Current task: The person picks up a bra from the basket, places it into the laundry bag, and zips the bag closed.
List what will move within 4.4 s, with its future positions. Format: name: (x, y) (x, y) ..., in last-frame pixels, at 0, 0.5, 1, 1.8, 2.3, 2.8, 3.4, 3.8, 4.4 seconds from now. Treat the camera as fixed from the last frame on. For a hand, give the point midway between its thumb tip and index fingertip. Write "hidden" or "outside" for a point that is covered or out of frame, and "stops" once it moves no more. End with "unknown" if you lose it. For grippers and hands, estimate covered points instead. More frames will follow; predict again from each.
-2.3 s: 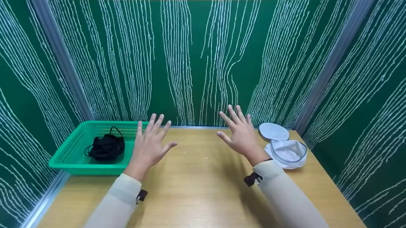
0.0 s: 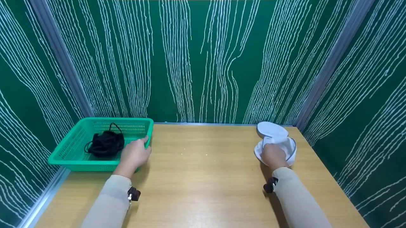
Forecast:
white mesh laundry bag: (277, 147) (270, 147) (257, 147) (241, 146) (232, 148) (224, 149) (216, 150) (212, 151) (209, 152)
right hand: (272, 152) (265, 153) (253, 154) (236, 153) (229, 154) (221, 156) (213, 157) (209, 158) (207, 159)

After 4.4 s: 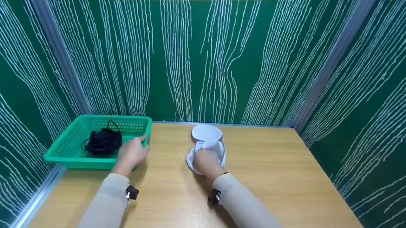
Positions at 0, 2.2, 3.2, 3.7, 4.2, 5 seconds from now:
white mesh laundry bag: (207, 151) (205, 153) (203, 153) (202, 154) (202, 154) (201, 159)
black bra: (103, 141) hidden (119, 123) (141, 107) (168, 113) (199, 146)
right hand: (205, 159) (227, 148) (227, 145) (226, 144) stops

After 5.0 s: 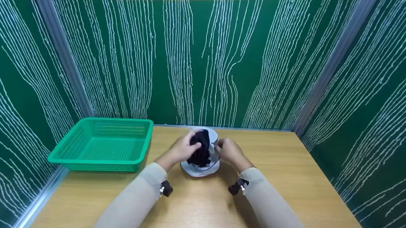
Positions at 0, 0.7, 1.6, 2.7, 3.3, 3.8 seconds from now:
black bra: (200, 149) (208, 155) (202, 158) (195, 163) hidden hidden
left hand: (210, 135) (220, 155) (209, 147) (196, 155) (200, 149) (194, 142)
right hand: (224, 147) (222, 146) (224, 143) (205, 156) (207, 158) unknown

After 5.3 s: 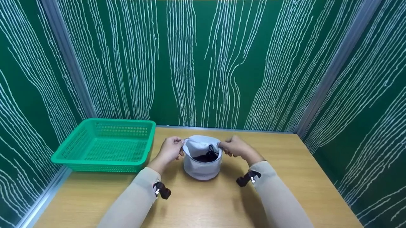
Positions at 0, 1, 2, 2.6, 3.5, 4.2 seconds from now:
right hand: (230, 147) (222, 139) (227, 131) (233, 132) (232, 148) (224, 140)

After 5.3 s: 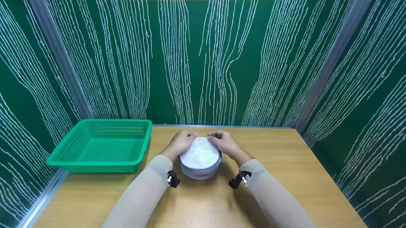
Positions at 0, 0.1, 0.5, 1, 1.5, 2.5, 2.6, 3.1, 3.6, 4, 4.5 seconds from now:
left hand: (205, 134) (205, 135) (203, 134) (203, 135) (204, 136) (196, 137) (196, 137) (204, 134) (207, 136) (203, 137) (194, 140)

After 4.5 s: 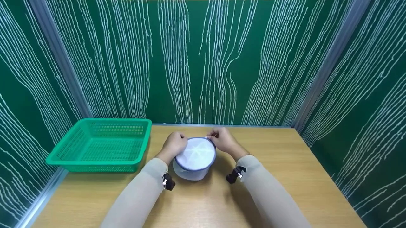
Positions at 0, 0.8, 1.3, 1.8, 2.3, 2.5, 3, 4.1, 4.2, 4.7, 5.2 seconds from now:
left hand: (193, 139) (203, 135) (204, 135) (197, 139) (195, 140) (196, 139) (204, 137) (197, 139) (196, 139) (195, 138) (204, 136)

